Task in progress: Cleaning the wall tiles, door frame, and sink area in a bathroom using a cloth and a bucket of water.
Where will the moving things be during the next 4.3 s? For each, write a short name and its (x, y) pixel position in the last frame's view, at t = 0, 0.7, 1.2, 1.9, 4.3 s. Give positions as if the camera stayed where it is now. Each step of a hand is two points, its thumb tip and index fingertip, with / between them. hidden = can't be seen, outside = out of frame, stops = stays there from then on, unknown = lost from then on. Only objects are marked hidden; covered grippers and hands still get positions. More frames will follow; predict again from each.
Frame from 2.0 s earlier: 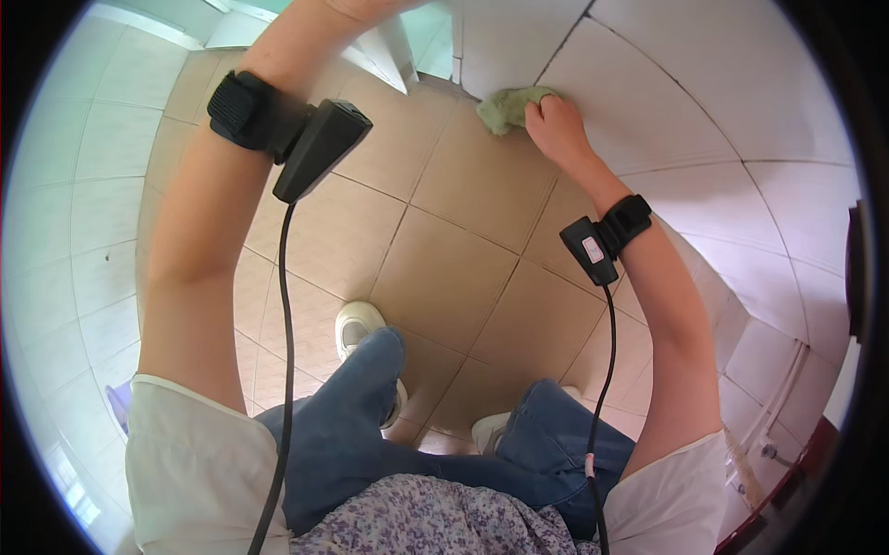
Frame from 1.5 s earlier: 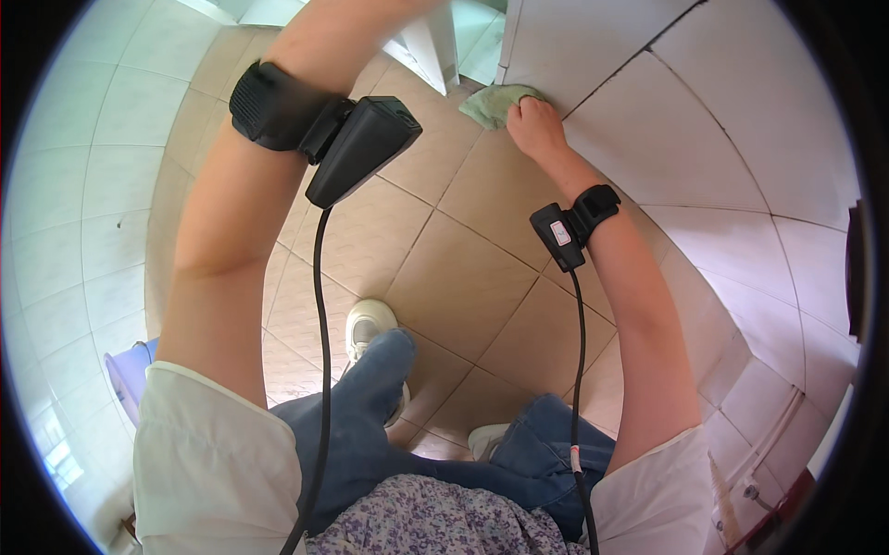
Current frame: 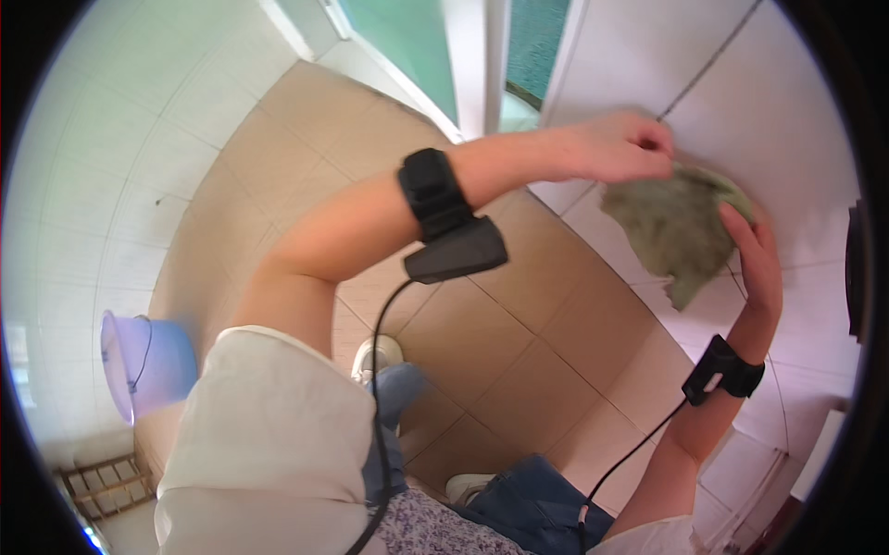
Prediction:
green cleaning cloth: (676, 225) (571, 176) (568, 75) (568, 85) (562, 34)
left hand: (668, 173)/(659, 173) (623, 111)/(616, 134) (590, 119)/(594, 99) (588, 128)/(596, 105) (585, 53)/(576, 52)
right hand: (735, 198)/(721, 190) (696, 191)/(683, 185) (686, 197)/(675, 188) (734, 182)/(717, 169) unknown

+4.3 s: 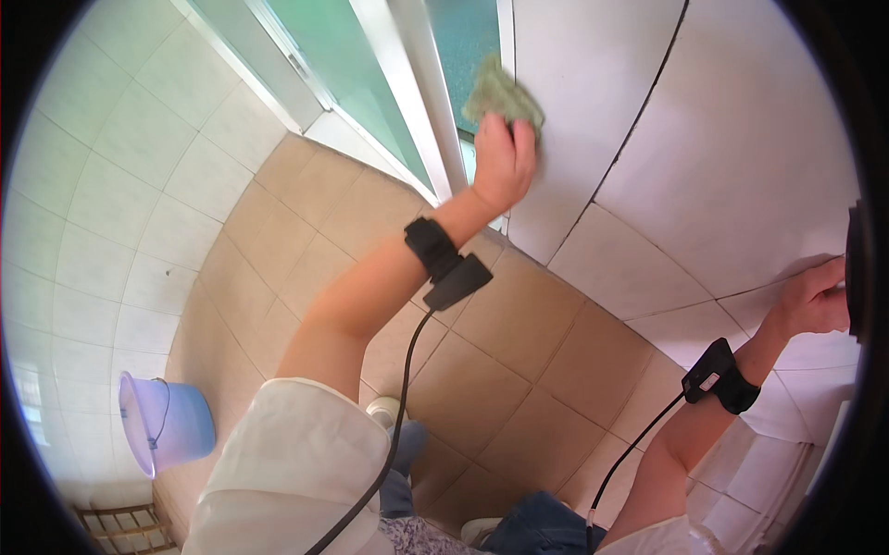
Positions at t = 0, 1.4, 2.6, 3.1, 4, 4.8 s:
green cleaning cloth: (501, 99) outside outside (581, 75) (418, 134) (448, 200)
white-framed door with green glass: (364, 86) (364, 86) (364, 86) (364, 86) (364, 86) (393, 154)

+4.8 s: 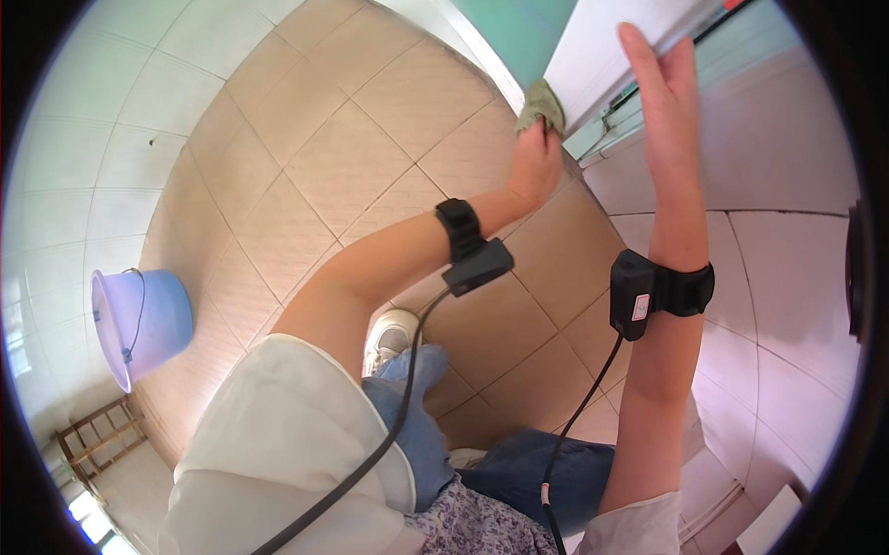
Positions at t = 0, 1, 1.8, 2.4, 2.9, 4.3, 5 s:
green cleaning cloth: (540, 107) (561, 118) (487, 84) (510, 96) (580, 48) (615, 32) hidden
white-framed door with green glass: (549, 39) (555, 50) (519, 34) (526, 8) outside outside (531, 38)
left hand: (550, 125)/(548, 117) (571, 144)/(569, 138) (501, 93)/(500, 88) (526, 112)/(525, 108) (592, 111)/(600, 98) (622, 84)/(637, 63) (646, 45)/(633, 33)
right hand: (632, 35)/(639, 7) (643, 29)/(651, 23) (623, 28)/(635, 14) (635, 31)/(644, 20) (666, 42)/(650, 20) (690, 79)/(654, 45) (678, 74)/(633, 28)

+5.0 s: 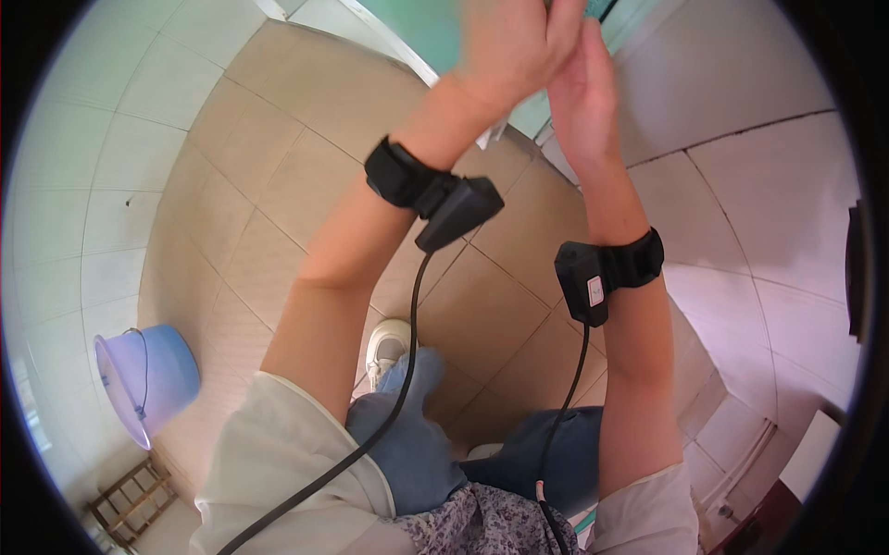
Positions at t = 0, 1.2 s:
white-framed door with green glass: (424, 31) (463, 27)
left hand: (556, 6)/outside (453, 148)/(447, 133)
right hand: (594, 24)/outside (547, 56)/(495, 26)

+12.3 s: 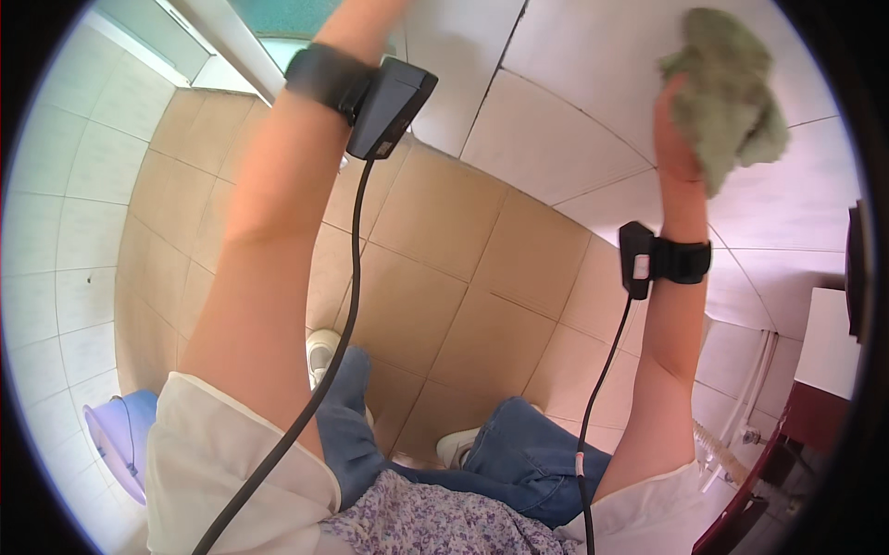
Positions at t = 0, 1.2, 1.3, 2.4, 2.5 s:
green cleaning cloth: (725, 94) (749, 145) (745, 149) (645, 111) (647, 109)
right hand: (675, 73)/(704, 57) (800, 92)/(786, 84) (783, 84)/(771, 79) (596, 85)/(602, 92) (609, 80)/(612, 87)

